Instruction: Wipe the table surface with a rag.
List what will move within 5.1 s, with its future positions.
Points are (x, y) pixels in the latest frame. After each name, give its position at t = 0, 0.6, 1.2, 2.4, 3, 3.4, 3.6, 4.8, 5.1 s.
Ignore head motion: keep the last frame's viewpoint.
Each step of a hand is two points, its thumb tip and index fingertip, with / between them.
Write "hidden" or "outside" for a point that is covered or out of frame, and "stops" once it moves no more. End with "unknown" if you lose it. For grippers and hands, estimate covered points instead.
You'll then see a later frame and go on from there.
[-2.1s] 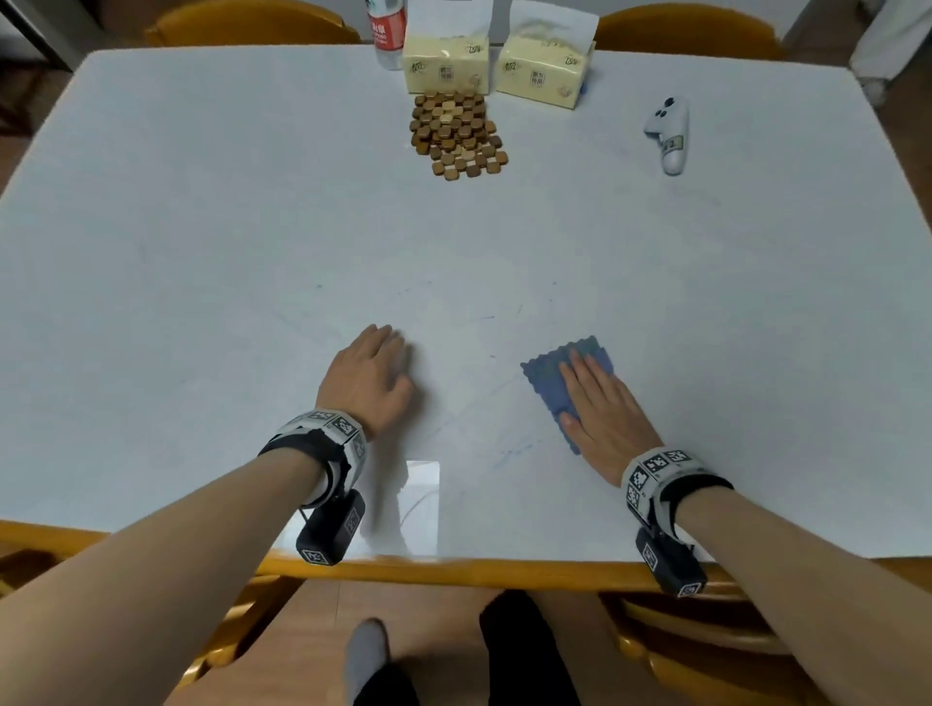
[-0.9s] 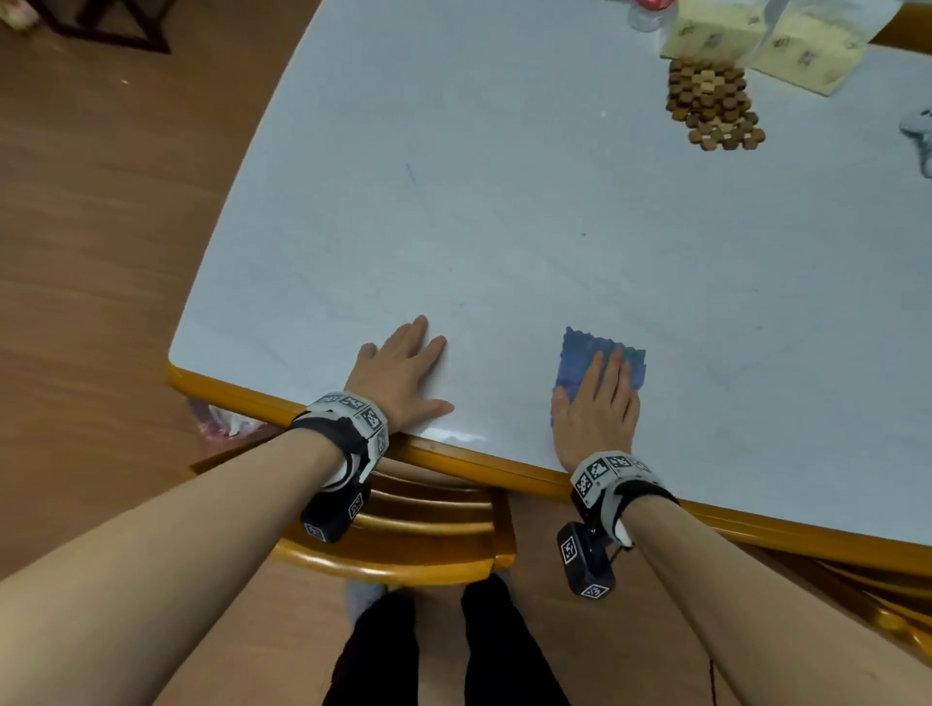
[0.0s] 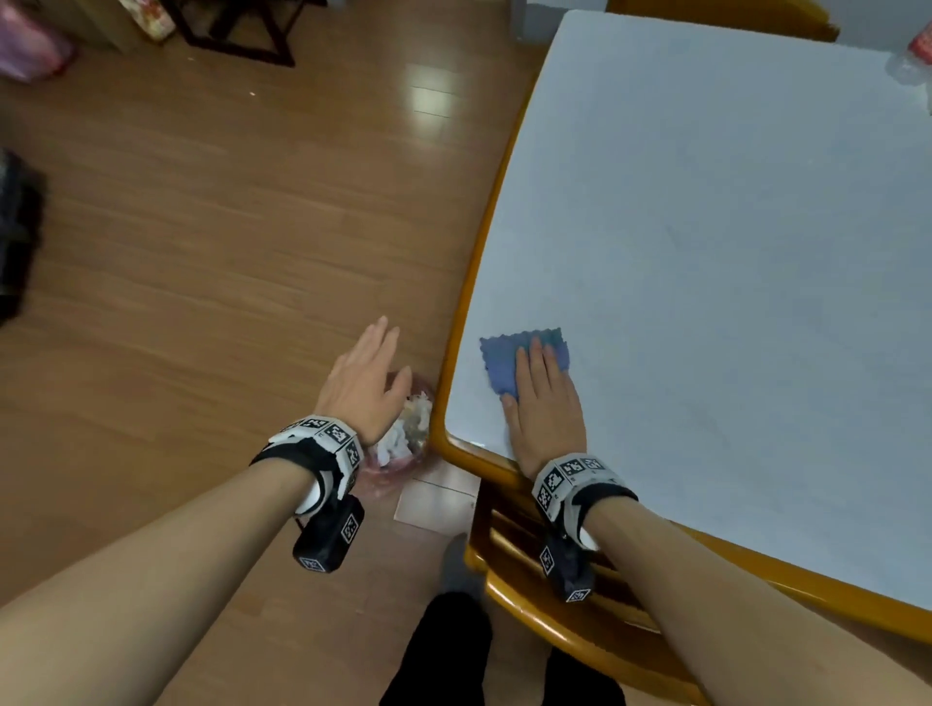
blue rag: (523, 361) (357, 358) (704, 373) outside outside outside outside outside outside
left hand: (406, 365)/(394, 322) (258, 412)/(240, 372) (588, 392)/(580, 340) outside outside outside outside outside outside
right hand: (508, 392)/(523, 352) (373, 358)/(367, 332) (732, 393)/(720, 359) outside outside outside outside outside outside

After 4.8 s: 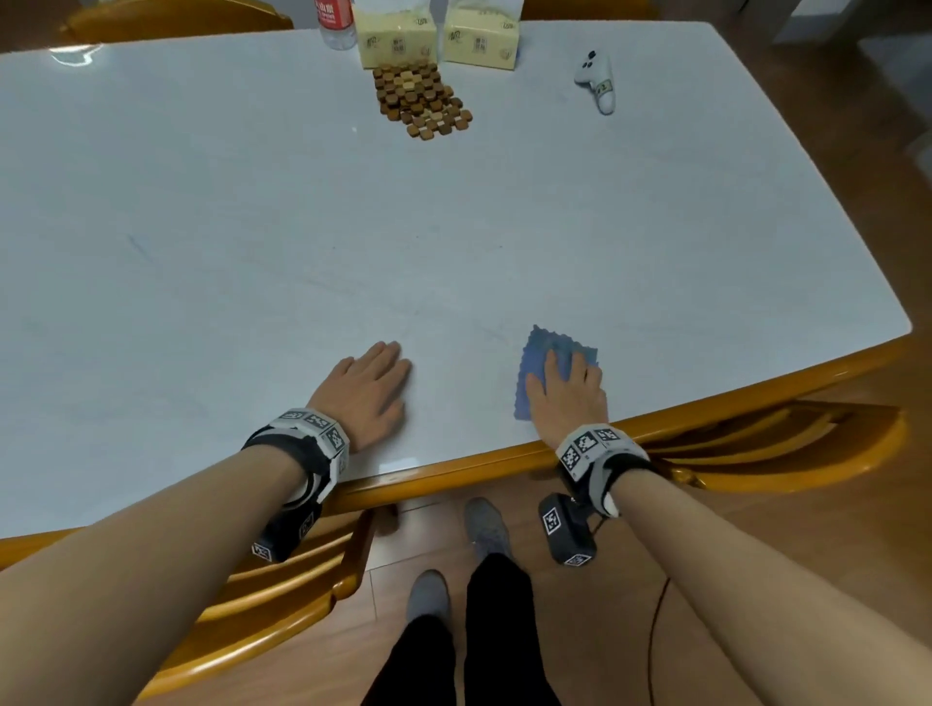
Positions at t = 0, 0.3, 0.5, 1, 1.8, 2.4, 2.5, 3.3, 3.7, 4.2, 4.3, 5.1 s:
blue rag: (553, 370) (547, 367) (532, 347) (493, 249) (435, 246) (450, 338) (444, 339) (381, 242) (344, 263) (342, 353) (342, 350) (209, 263)
left hand: (403, 402)/(407, 360) (411, 392)/(419, 352) (413, 372)/(416, 334) (378, 277)/(375, 257) (356, 280)/(344, 261) (339, 384)/(335, 343) (322, 397)/(322, 352) (263, 285)/(259, 259) (238, 309)/(234, 277) (235, 386)/(219, 326) (222, 384)/(205, 325) (61, 350)/(54, 324)
right hand: (534, 378)/(552, 347) (533, 393)/(540, 356) (503, 370)/(527, 331) (469, 273)/(484, 236) (450, 258)/(430, 234) (434, 359)/(452, 316) (427, 357)/(456, 317) (365, 258)/(384, 226) (340, 279)/(345, 245) (326, 377)/(350, 330) (320, 373)/(355, 329) (188, 286)/(218, 249)

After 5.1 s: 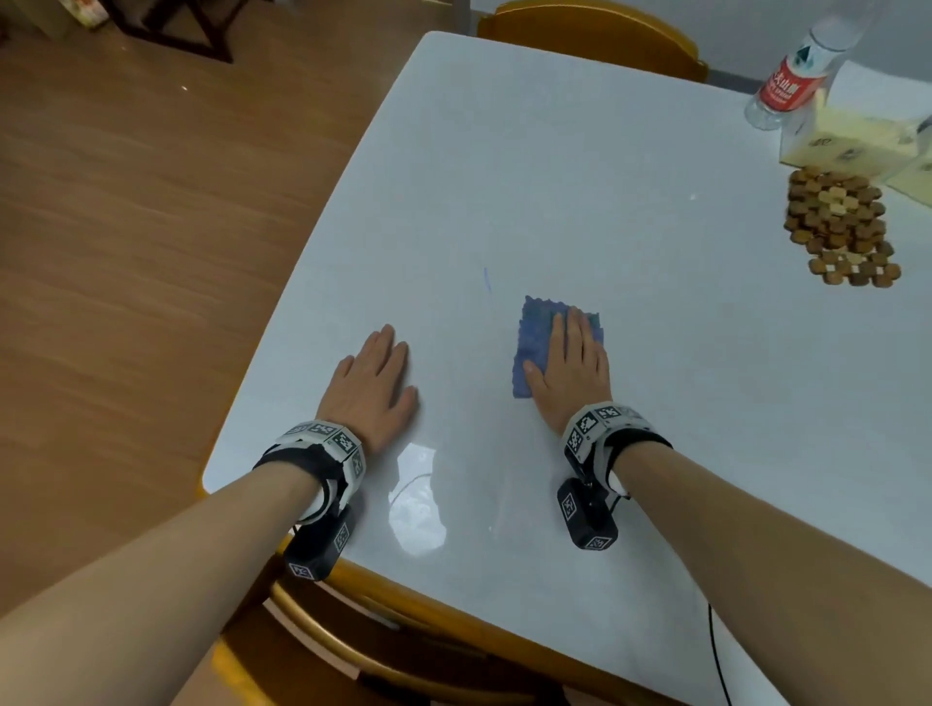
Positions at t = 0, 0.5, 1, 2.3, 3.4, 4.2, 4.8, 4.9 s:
blue rag: (553, 341) (514, 447) (508, 321) (276, 379) (139, 455) (656, 689) outside outside
left hand: (412, 386)/(402, 343) (387, 419)/(385, 350) (374, 360)/(366, 280) (87, 375)/(121, 333) (66, 417)/(112, 377) (484, 565)/(517, 512) (785, 626)/(807, 570) (844, 631)/(866, 575)
right hand: (531, 363)/(560, 322) (487, 465)/(535, 421) (479, 327)/(528, 309) (261, 415)/(286, 365) (143, 465)/(167, 442) outside/(681, 689) outside outside

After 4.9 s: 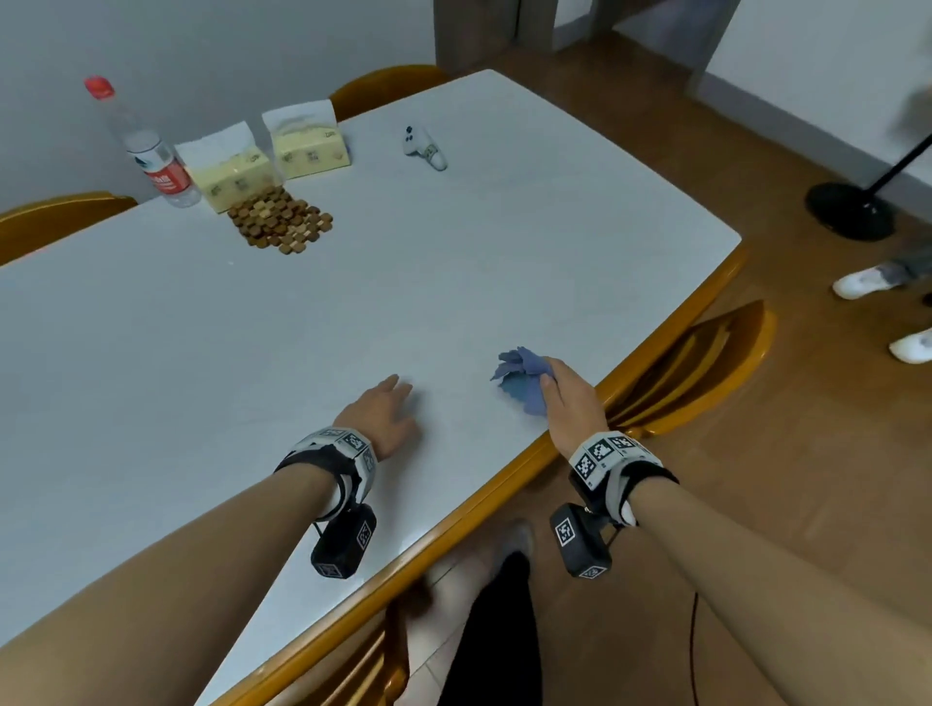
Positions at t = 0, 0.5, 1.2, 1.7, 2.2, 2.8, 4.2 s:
blue rag: (523, 377) (588, 252) (566, 196) (631, 158) (655, 180) (673, 219) (566, 328)
left hand: (412, 417)/(408, 378) (493, 293)/(475, 267) (511, 304)/(488, 264) (573, 253)/(547, 213) (587, 259)/(558, 225) (620, 274)/(596, 229) (502, 343)/(479, 317)
right hand: (547, 372)/(533, 365) (608, 245)/(595, 242) (582, 190)/(572, 196) (648, 149)/(638, 153) (670, 172)/(659, 176) (689, 228)/(675, 214) (586, 344)/(567, 326)

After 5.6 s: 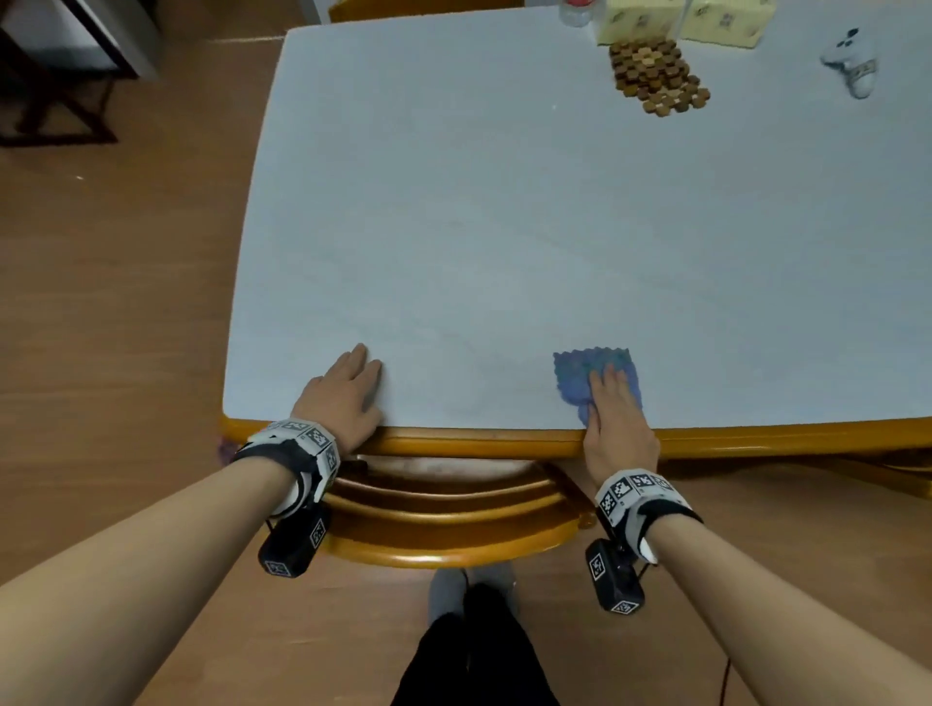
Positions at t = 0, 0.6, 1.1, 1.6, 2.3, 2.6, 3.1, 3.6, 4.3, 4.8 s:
blue rag: (594, 378) (376, 387) (92, 391) (81, 415) (154, 352) (252, 377) (263, 386) (226, 386) (260, 372) (265, 341)
left hand: (372, 407)/(374, 367) (175, 409)/(175, 364) outside outside (45, 422)/(64, 373) (140, 415)/(166, 369) (245, 377)/(253, 337) (205, 370)/(197, 378) (238, 348)/(232, 356) (207, 343)/(213, 356)
right hand: (595, 412)/(599, 368) (381, 423)/(381, 376) (126, 400)/(112, 375) (107, 411)/(98, 392) (181, 354)/(180, 331) (251, 405)/(271, 373) (287, 394)/(297, 394) (272, 397)/(270, 390) (292, 342)/(300, 327) (285, 338)/(293, 333)

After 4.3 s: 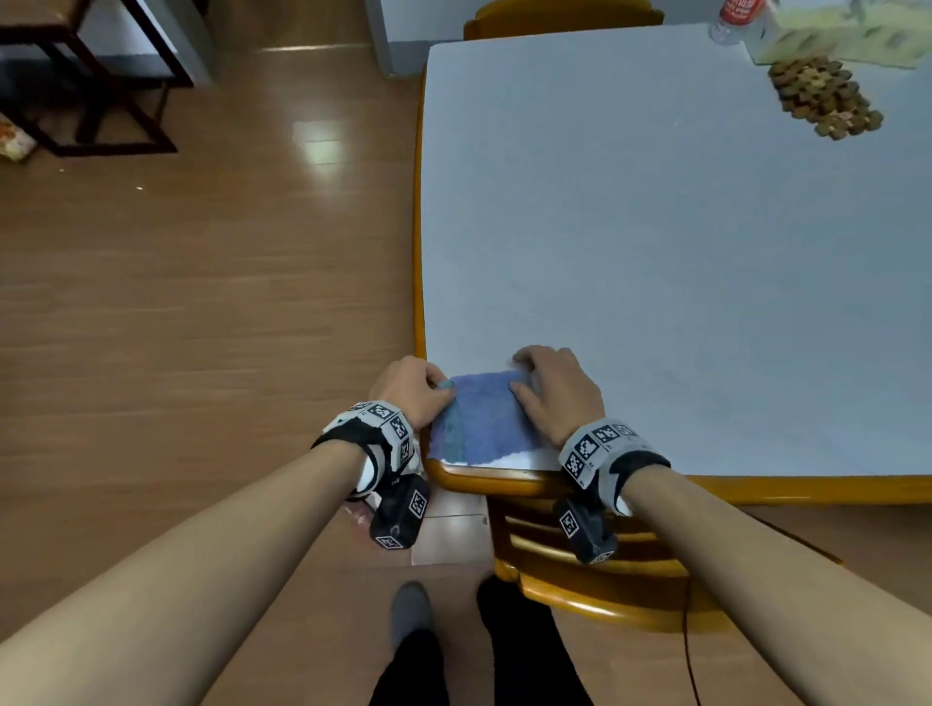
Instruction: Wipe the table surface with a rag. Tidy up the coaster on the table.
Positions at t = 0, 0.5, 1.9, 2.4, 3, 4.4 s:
blue rag: (485, 416) (504, 387) (467, 420) (471, 411) (508, 426) hidden
left hand: (452, 389)/(446, 399) (432, 387)/(433, 399) (401, 407)/(409, 412) (444, 394)/(429, 391) (521, 360)/(513, 337) outside
right hand: (515, 385)/(518, 367) (524, 382)/(529, 377) (480, 425)/(478, 424) (481, 419)/(471, 389) (664, 401)/(649, 381) outside

